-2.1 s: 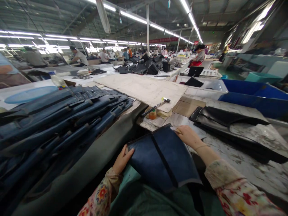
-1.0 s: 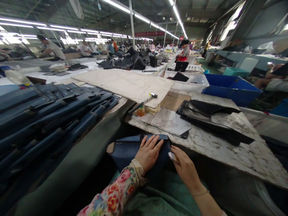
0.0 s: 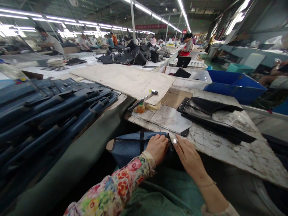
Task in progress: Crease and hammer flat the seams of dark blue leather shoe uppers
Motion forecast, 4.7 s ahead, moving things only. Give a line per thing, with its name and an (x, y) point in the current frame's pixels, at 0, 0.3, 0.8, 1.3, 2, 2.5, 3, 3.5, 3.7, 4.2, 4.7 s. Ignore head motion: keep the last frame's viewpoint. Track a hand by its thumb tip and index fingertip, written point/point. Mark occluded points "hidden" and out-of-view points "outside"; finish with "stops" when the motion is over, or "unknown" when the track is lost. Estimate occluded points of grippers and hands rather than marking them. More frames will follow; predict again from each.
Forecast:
dark blue leather shoe upper: (140, 151) (139, 151) (139, 152) (139, 155) (140, 156) (141, 154) (140, 149) (143, 154) (139, 155) (138, 156) (138, 153)
small metal creasing tool with wooden handle: (174, 140) (171, 139) (158, 142) (144, 141) (145, 143) (143, 143) (141, 140) (159, 141) (158, 142) (136, 143) (121, 142)
left hand: (168, 146)/(168, 145) (164, 147)/(167, 142) (151, 147)/(155, 142) (137, 151)/(140, 142) (139, 149)/(140, 143) (139, 150)/(142, 144) (139, 147)/(140, 143) (140, 151)/(143, 144) (134, 149)/(137, 141) (131, 150)/(134, 142) (117, 150)/(120, 142)
right hand: (176, 147)/(176, 136) (173, 145)/(170, 138) (160, 149)/(156, 143) (148, 147)/(143, 141) (148, 147)/(144, 144) (147, 147)/(143, 143) (144, 143)/(140, 139) (163, 147)/(158, 141) (163, 147)/(157, 142) (143, 148)/(135, 142) (127, 147)/(120, 142)

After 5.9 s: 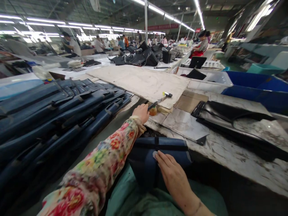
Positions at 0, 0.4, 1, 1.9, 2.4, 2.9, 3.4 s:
small black-handled hammer: (158, 101) (155, 102) (148, 120) (134, 160) (137, 162) (157, 158) (166, 154)
small metal creasing tool with wooden handle: (156, 155) (157, 156) (158, 160) (160, 161) (161, 162) stops
left hand: (150, 113)/(149, 108) (151, 113)/(149, 116) unknown
right hand: (163, 164)/(155, 155) (164, 166)/(156, 156) (166, 170)/(157, 160) (170, 172)/(159, 161) stops

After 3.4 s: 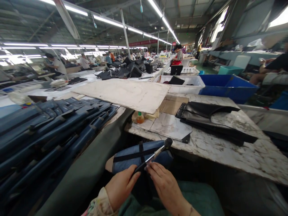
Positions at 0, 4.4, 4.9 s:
small black-handled hammer: (152, 157) (141, 113) (141, 113)
small metal creasing tool with wooden handle: (148, 166) (167, 129) (222, 122)
right hand: (156, 175)/(146, 167) (158, 136)/(156, 134) (202, 122)/(197, 117)

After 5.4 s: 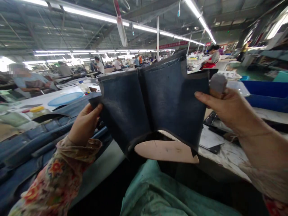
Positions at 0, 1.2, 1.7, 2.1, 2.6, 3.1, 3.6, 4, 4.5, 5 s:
dark blue leather shoe upper: (153, 102) (146, 117) (173, 149) (172, 158) (178, 159) (172, 158) (166, 155) (167, 154) (166, 155) (166, 157)
small metal creasing tool with wooden handle: (218, 86) (193, 103) (200, 128) (209, 133) (201, 163) (203, 160) (199, 166) (199, 151) (188, 149) (172, 147)
left hand: (104, 105)/(105, 98) (105, 129)/(104, 123) (141, 157)/(142, 144) (142, 140)/(142, 135) (181, 150)/(186, 143) (179, 152)/(187, 148) (192, 155)/(196, 152) (191, 156)/(195, 151) (181, 154)/(185, 150) (164, 152)/(168, 148)
right hand: (195, 95)/(193, 92) (180, 109)/(194, 114) (198, 136)/(198, 137) (204, 137)/(201, 138) (206, 166)/(196, 157) (204, 162)/(199, 158) (206, 169)/(199, 159) (204, 157)/(203, 149) (194, 157)/(189, 150) (175, 154)/(170, 148)

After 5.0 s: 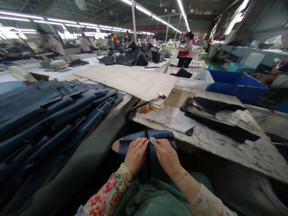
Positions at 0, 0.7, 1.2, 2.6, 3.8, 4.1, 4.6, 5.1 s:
small black-handled hammer: (149, 102) (149, 102) (149, 102) (149, 102) (149, 102) (151, 101) (132, 135) (130, 152)
small metal creasing tool with wooden handle: (153, 140) (152, 142) (150, 143) (138, 143) (150, 146) (147, 150) (151, 152) (150, 153)
left hand: (145, 148)/(149, 142) (145, 149)/(147, 143) (145, 150)/(148, 145) (133, 151)/(136, 144) (132, 132)/(130, 134) (144, 107)/(144, 104) (126, 147)/(125, 153) (119, 169)/(122, 165)
right hand: (156, 147)/(151, 141) (156, 146)/(152, 143) (155, 146)/(150, 144) (143, 148)/(137, 145) (159, 153)/(150, 146) (154, 158)/(147, 151) (159, 161)/(151, 153) (157, 161)/(149, 154)

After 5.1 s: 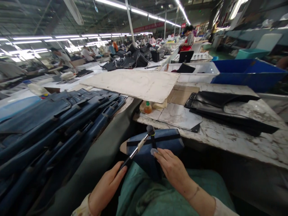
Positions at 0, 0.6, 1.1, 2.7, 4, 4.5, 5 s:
dark blue leather shoe upper: (153, 151) (153, 150) (152, 148) (152, 149) (156, 150) (160, 108) outside
small black-handled hammer: (135, 152) (140, 155) (160, 144) (122, 141) (149, 100) stops
small metal creasing tool with wooden handle: (154, 152) (154, 153) (156, 151) (156, 154) (137, 127) (192, 47) outside
left hand: (125, 168)/(128, 165) (131, 170)/(134, 171) (150, 154)/(148, 158) (114, 157)/(114, 152) unknown
right hand: (162, 160)/(153, 153) (162, 160)/(154, 154) (161, 160)/(154, 154) (163, 159)/(156, 149) (146, 133)/(140, 131) (189, 61)/(171, 57) outside

